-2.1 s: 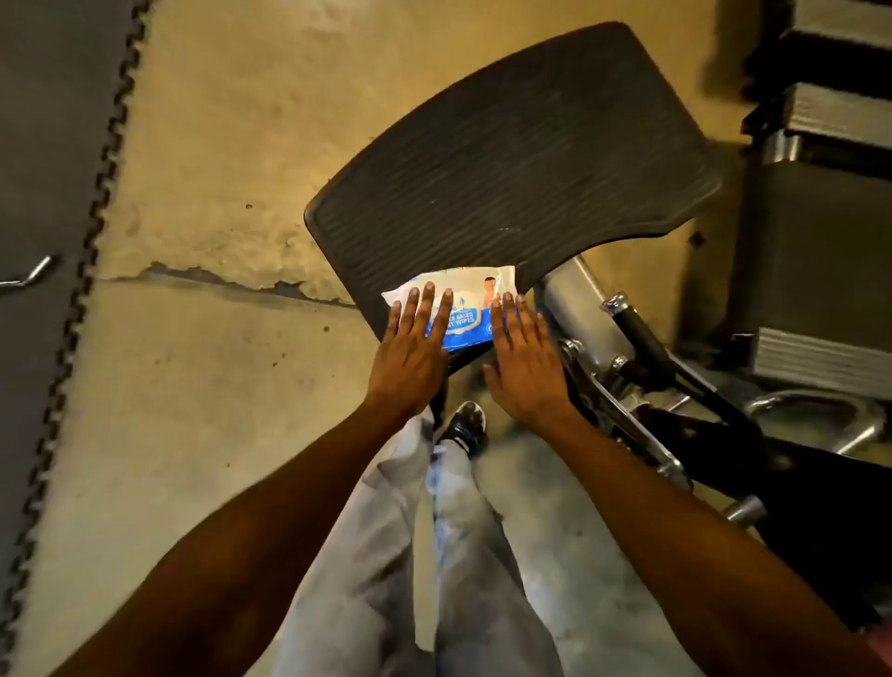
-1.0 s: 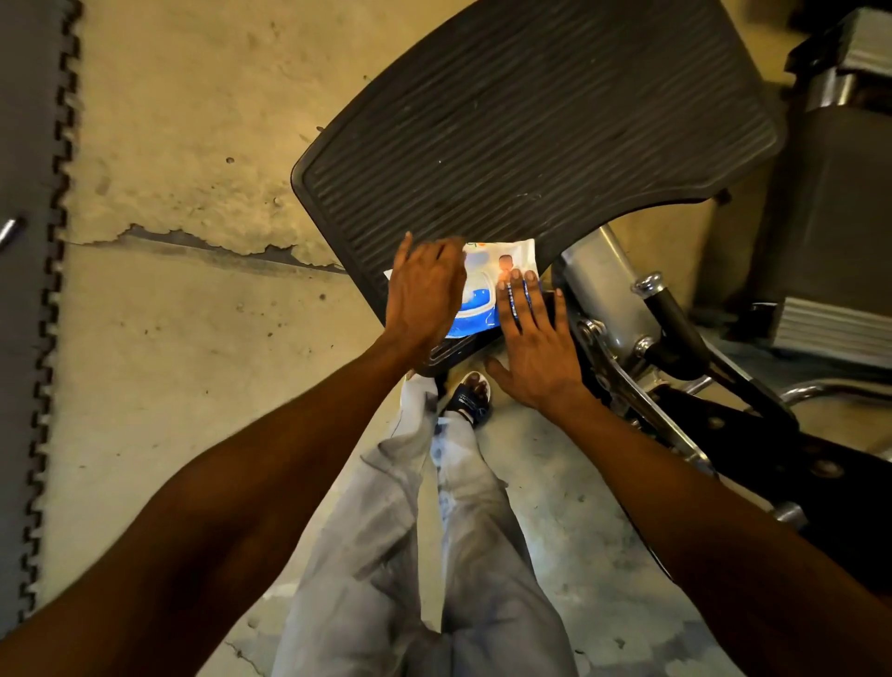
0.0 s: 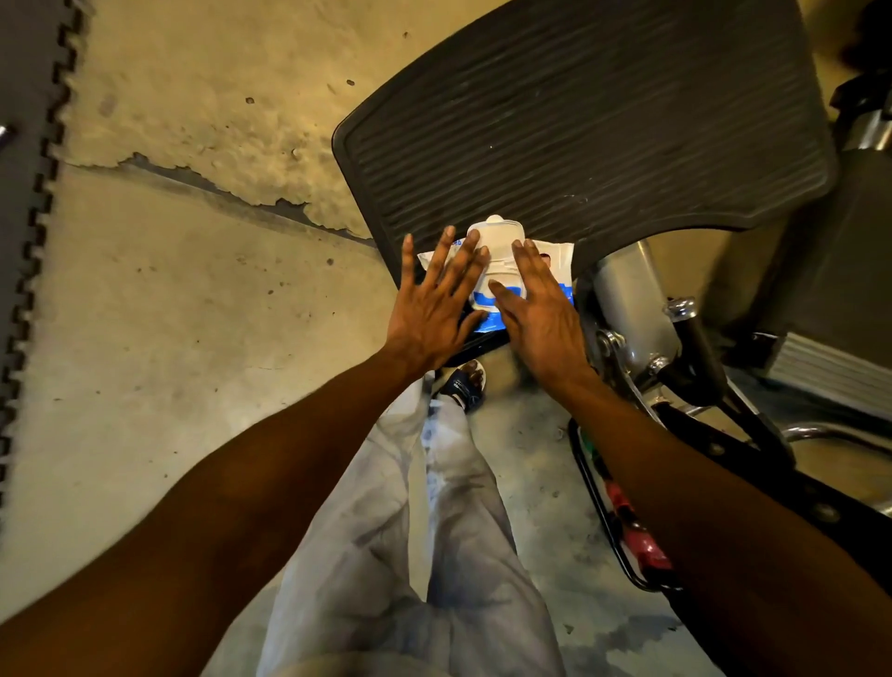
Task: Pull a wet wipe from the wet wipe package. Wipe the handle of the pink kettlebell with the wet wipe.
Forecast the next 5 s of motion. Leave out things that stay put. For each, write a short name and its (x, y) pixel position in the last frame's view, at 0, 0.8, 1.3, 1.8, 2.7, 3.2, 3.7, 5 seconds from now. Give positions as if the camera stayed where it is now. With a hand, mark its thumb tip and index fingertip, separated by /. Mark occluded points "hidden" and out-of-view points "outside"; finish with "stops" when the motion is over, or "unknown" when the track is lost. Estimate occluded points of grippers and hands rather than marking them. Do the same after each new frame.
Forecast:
white wet wipe: hidden hidden (499, 299) (519, 305) (582, 362) (555, 396) (543, 421) (533, 642)
left hand: (491, 307)/(479, 246) (492, 308)/(480, 245) (497, 309)/(480, 244) (494, 310)/(483, 244) (535, 342)/(528, 337) (523, 345)/(527, 347) (531, 350)/(532, 348) (496, 632)/(527, 591)
right hand: (503, 302)/(503, 258) (489, 291)/(500, 257) (505, 321)/(520, 304) (545, 320)/(551, 307) (659, 356)/(649, 348) (651, 373)/(632, 356) (607, 434)/(611, 413) outside/(564, 661)

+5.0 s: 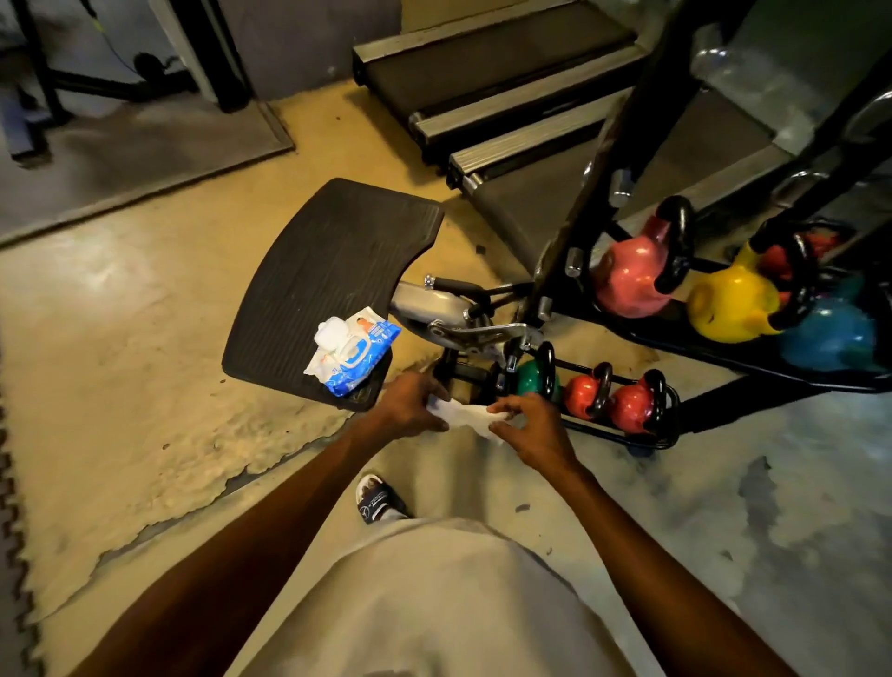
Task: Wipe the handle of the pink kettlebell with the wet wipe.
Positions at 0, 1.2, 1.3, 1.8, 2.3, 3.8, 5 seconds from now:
white wet wipe: (468, 416) (645, 401) (653, 389) (675, 420) (636, 401) (652, 421) (726, 262)
left hand: (444, 425)/(443, 401) (588, 399)/(613, 391) (592, 389)/(621, 386) (595, 372)/(616, 366) (623, 399)/(627, 391) (620, 410)/(649, 411) (700, 259)/(703, 226)
right hand: (493, 430)/(490, 411) (673, 423)/(693, 383) (683, 414)/(703, 374) (679, 422)/(671, 402) (689, 396)/(686, 384) (663, 438)/(666, 422) (736, 262)/(734, 248)

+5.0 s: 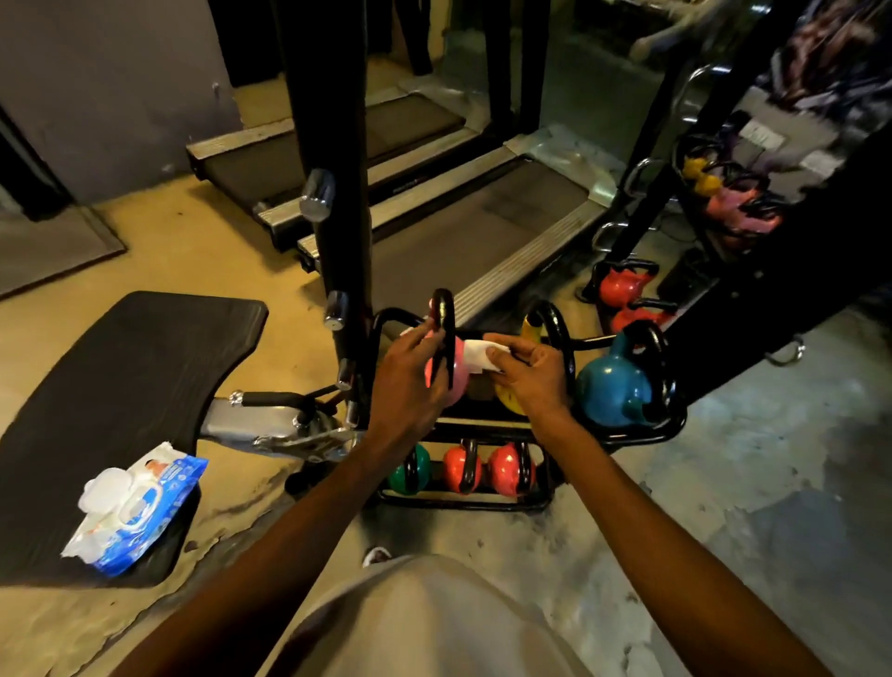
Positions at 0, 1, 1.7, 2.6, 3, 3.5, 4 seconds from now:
white wet wipe: (482, 356) (442, 287) (443, 288) (442, 293) (440, 296) (447, 288) (449, 288)
left hand: (447, 363)/(445, 328) (474, 346)/(445, 303) (482, 338)/(450, 293) (463, 378)/(451, 326) (467, 371)/(451, 323) (467, 370)/(447, 322) (471, 374)/(444, 325)
right hand: (489, 355)/(487, 340) (452, 236)/(437, 292) (439, 224)/(420, 262) (452, 262)/(433, 296) (453, 281)/(429, 303) (468, 284)/(440, 283) (475, 297)/(447, 284)

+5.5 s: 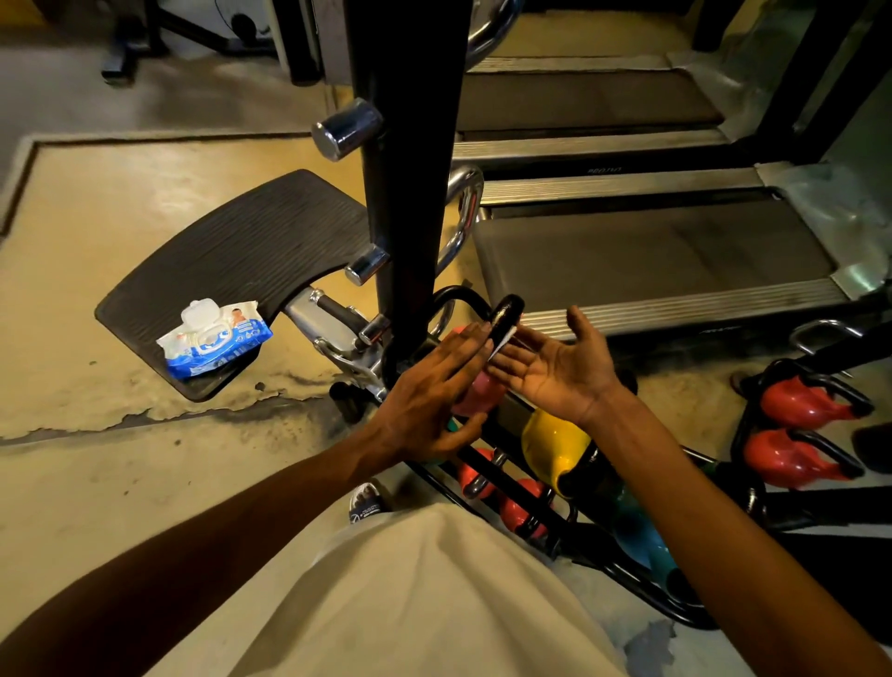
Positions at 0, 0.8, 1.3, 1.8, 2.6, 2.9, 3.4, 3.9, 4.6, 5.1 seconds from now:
white wet wipe: (503, 342) (503, 344) (483, 371) (497, 352) (478, 319) (477, 317) (460, 339) (443, 372) (448, 374) (435, 388)
left hand: (485, 408)/(486, 337) (488, 381)/(507, 314) unknown
right hand: (561, 303)/(497, 326) (581, 320)/(509, 346) (525, 365)/(486, 366) (588, 340)/(515, 351) (474, 363)/(490, 317) (477, 353)/(485, 313) (458, 373)/(465, 329) (439, 432)/(441, 363) (447, 455)/(454, 376) (406, 397)/(444, 383)

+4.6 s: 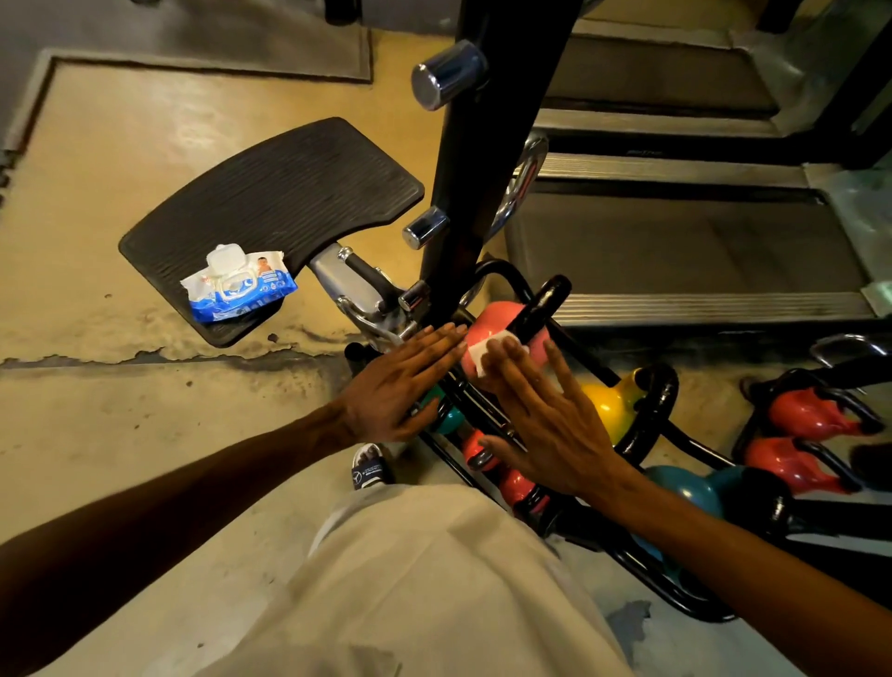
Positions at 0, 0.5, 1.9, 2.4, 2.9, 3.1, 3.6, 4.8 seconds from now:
white wet wipe: (491, 350) (477, 363) (568, 302) (569, 304) (533, 342) (529, 316) (528, 349) (542, 286)
left hand: (442, 394)/(458, 336) (439, 419)/(457, 360) (499, 373)/(510, 315) (509, 371)/(523, 318) (506, 370)/(524, 318) (506, 370)/(523, 318) (510, 371)/(529, 315) (485, 392)/(500, 330)
right hand: (481, 430)/(496, 352) (452, 369)/(483, 358) (623, 267)/(550, 299) (603, 281)/(556, 294) (599, 291)/(533, 320) (608, 288)/(538, 313) (606, 302)/(533, 330) (535, 324)/(553, 280)

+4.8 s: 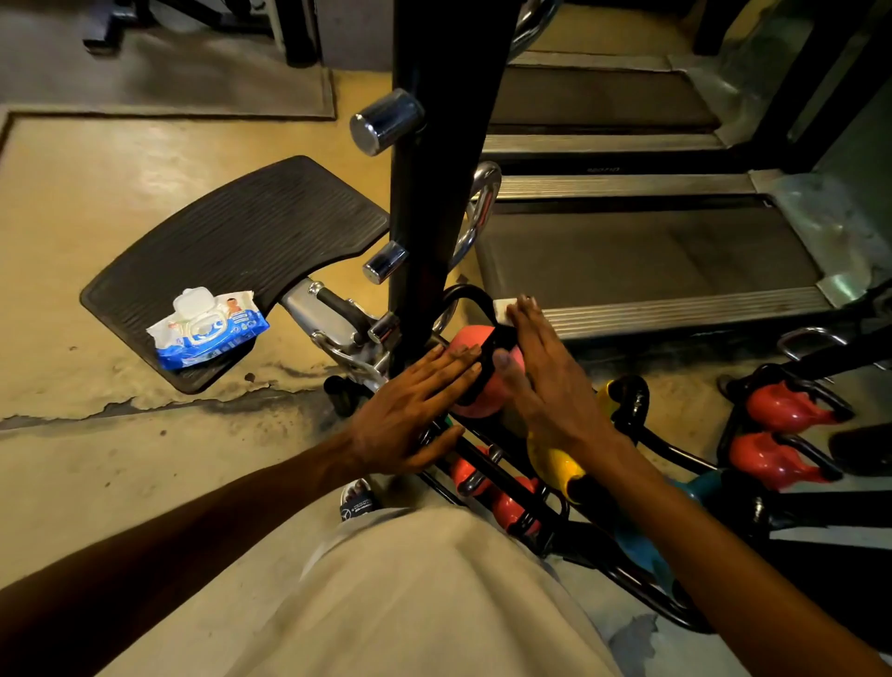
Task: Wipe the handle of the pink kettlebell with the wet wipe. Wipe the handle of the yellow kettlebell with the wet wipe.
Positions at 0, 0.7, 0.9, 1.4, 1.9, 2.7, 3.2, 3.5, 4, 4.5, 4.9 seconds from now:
white wet wipe: (506, 310) (459, 370) (455, 375) (495, 335) (535, 294) (501, 364) (497, 384) (503, 402) (646, 425) (665, 399) (644, 389)
left hand: (460, 419)/(470, 357) (420, 432)/(429, 375) (420, 429)/(428, 373) (419, 423)/(431, 372) (474, 402)/(481, 342) (471, 398)/(485, 340) (468, 414)/(483, 342) (486, 434)/(489, 351) (580, 500)/(587, 424) (622, 515)/(646, 442) (626, 503)/(643, 439)
right hand: (501, 349)/(517, 303) (449, 453)/(450, 388) (452, 451)/(450, 395) (474, 348)/(490, 328) (552, 280)/(514, 301) (538, 336)/(490, 352) (492, 385)/(495, 390) (515, 396)/(512, 393) (669, 432)/(662, 414) (677, 420)/(678, 388) (677, 400)/(641, 378)

